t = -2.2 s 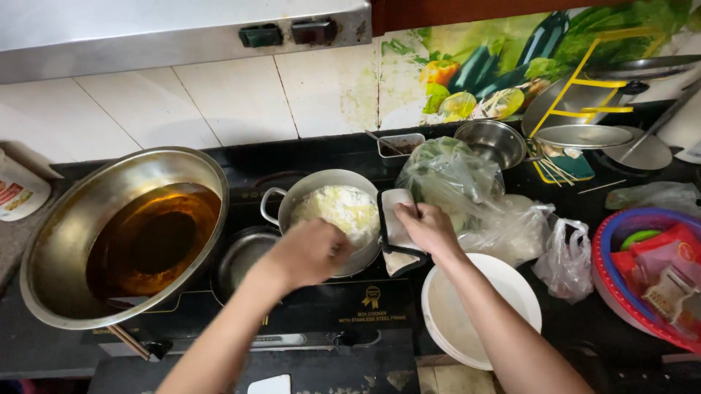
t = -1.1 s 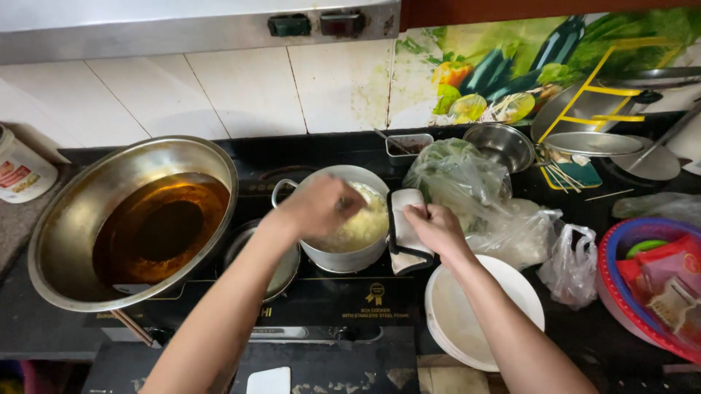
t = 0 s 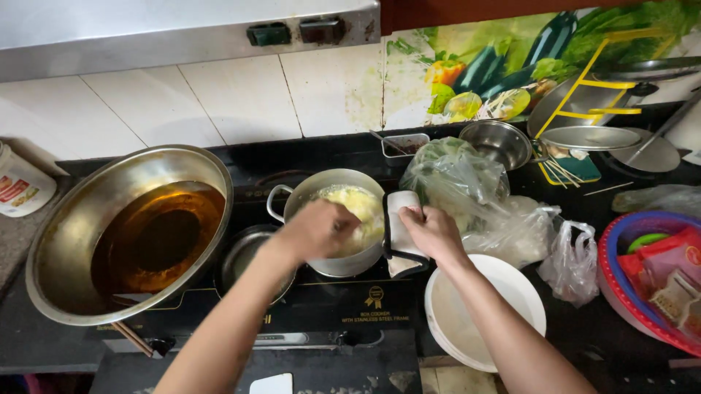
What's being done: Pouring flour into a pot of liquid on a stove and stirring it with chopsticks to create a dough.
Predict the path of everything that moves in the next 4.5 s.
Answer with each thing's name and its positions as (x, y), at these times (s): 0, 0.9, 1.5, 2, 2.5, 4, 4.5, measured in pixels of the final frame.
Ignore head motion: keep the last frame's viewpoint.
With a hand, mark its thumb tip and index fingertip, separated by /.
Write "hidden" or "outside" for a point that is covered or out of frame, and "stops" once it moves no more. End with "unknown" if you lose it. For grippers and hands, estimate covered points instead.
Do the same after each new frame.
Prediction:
metal stirring utensil: (338, 227) (327, 209) (331, 242) (340, 242) (350, 228) (334, 217) (339, 218)
left hand: (347, 236)/(342, 242) (339, 221)/(334, 224) (347, 244)/(340, 250) (350, 245)/(348, 250) (360, 232)/(352, 237) (352, 224)/(357, 228) (348, 227)/(348, 229)

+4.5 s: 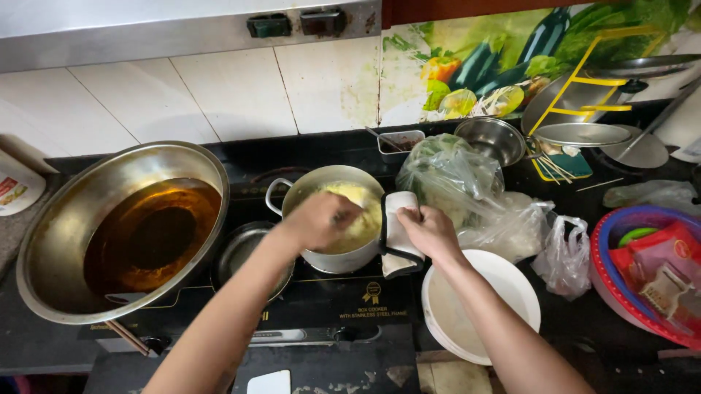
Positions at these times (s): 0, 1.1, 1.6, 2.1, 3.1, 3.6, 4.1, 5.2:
metal stirring utensil: (338, 218) (315, 214) (338, 214) (314, 216) (334, 217) (322, 240) (288, 278) (307, 234)
white pot holder with black trim: (400, 233) (399, 232) (399, 233) (398, 231) (400, 227) (397, 271) (282, 387) (341, 377)
white plastic flour tub: (481, 306) (481, 306) (481, 306) (481, 306) (481, 306) (481, 306) (481, 306) (468, 291)
left hand: (348, 227)/(348, 229) (327, 228)/(320, 228) (346, 230)/(346, 232) (328, 228)/(322, 232) (344, 219)/(339, 222) (328, 244)/(308, 207) (198, 383)/(181, 335) (319, 231)/(307, 226)
right hand: (401, 214)/(408, 231) (402, 212)/(406, 230) (403, 214)/(406, 230) (403, 213)/(406, 229) (403, 208)/(408, 223) (392, 269)/(412, 272) (294, 393)/(296, 386) (509, 322)/(499, 320)

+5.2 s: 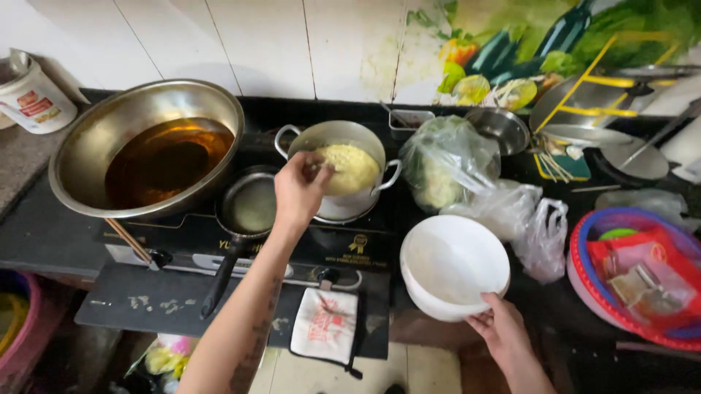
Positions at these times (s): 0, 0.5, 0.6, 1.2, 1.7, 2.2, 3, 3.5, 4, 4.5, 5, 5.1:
metal stirring utensil: (320, 167) (304, 168) (291, 166) (256, 163) (253, 165) (256, 166) (271, 163) stops
white plastic flour tub: (455, 267) (484, 164) (462, 132) (352, 93) (336, 103) (331, 100) (340, 97) (340, 91) (342, 95) (342, 84) stops
left hand: (330, 170)/(319, 165) (312, 168)/(310, 169) (305, 167)/(304, 166) (280, 157)/(283, 157) (273, 157)/(282, 157) (277, 159)/(281, 159) (286, 158)/(288, 159) stops
right hand: (488, 295)/(480, 294) (523, 204)/(534, 190) (491, 172)/(510, 153) (363, 144)/(381, 122) (363, 160)/(366, 136) (364, 158)/(368, 135) (372, 152)/(375, 128) (371, 148)/(373, 126) (370, 151)/(374, 128) (368, 143)/(372, 120) stops

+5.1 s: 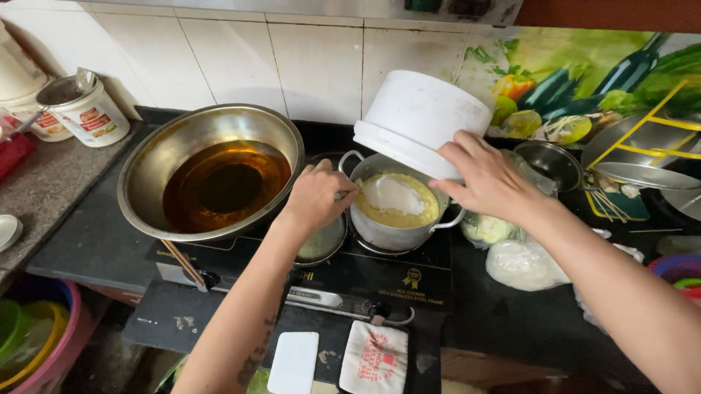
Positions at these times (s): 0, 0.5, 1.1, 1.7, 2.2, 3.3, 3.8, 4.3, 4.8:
metal stirring utensil: (342, 195) (342, 196) (342, 200) (341, 198) (380, 207) (377, 221) (384, 183) (375, 193) (379, 186)
white pot holder with black trim: (375, 359) (375, 359) (375, 359) (375, 359) (375, 359) (373, 355) (378, 365) (466, 224) (448, 212)
white plastic flour tub: (422, 125) (425, 124) (421, 113) (464, 135) (558, 223) (579, 343) stops
left hand: (355, 191)/(349, 194) (356, 190)/(346, 198) (355, 196)/(348, 200) (357, 193)/(353, 204) (390, 210)/(386, 209) (395, 222)/(383, 228) (395, 190)/(387, 196) (386, 199)/(381, 203) (396, 193)/(393, 196)
right hand: (441, 182)/(445, 158) (444, 181)/(449, 156) (438, 180)/(450, 152) (473, 169)/(493, 153) (620, 269)/(619, 263) (377, 369)/(384, 345) (392, 373)/(389, 364) (478, 228)/(478, 230) (447, 199)/(456, 214)

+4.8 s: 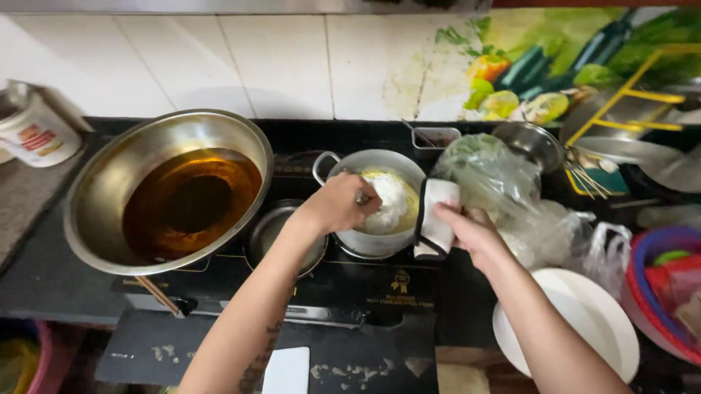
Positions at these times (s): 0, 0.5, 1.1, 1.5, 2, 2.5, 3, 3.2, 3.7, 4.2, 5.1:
metal stirring utensil: (361, 198) (373, 219) (362, 220) (364, 184) (390, 202) (385, 225) (362, 178) (355, 202) (403, 172) (345, 176) (350, 173)
white pot holder with black trim: (436, 219) (456, 208) (448, 214) stops
left hand: (380, 205)/(377, 207) (386, 224)/(383, 230) (376, 225)/(374, 231) (376, 194)/(369, 200) (400, 211)/(398, 215) (400, 232)/(396, 239) (369, 182)/(370, 183) (369, 214)/(373, 217) (417, 183)/(416, 186) (360, 177)/(357, 185) (360, 184)/(358, 188)
right hand: (435, 202)/(444, 213) (445, 200)/(444, 212) (445, 203)/(444, 214) stops

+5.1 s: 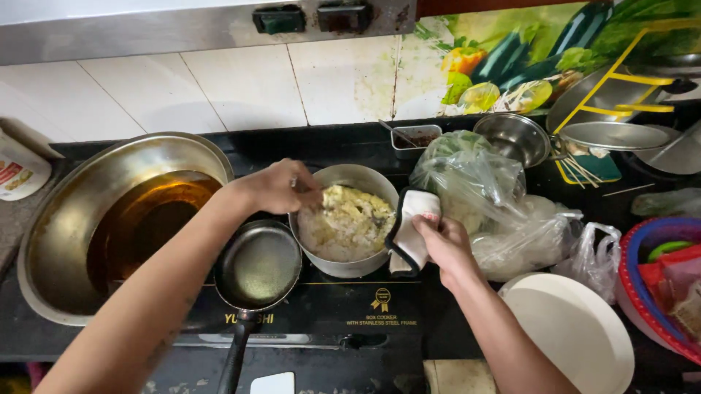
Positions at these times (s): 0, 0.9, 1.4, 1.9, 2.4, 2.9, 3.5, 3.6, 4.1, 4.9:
metal stirring utensil: (307, 194) (343, 238) (333, 243) (302, 216) (339, 186) (340, 236) (307, 231) (314, 227) (315, 189) (294, 211)
left hand: (318, 204)/(318, 208) (359, 247)/(351, 250) (352, 250)/(359, 255) (321, 225)/(322, 231) (357, 200)/(357, 198) (359, 250)/(361, 248) (320, 229)/(324, 237) (331, 232)/(335, 239) (324, 196)/(316, 204) (315, 220)/(316, 224)

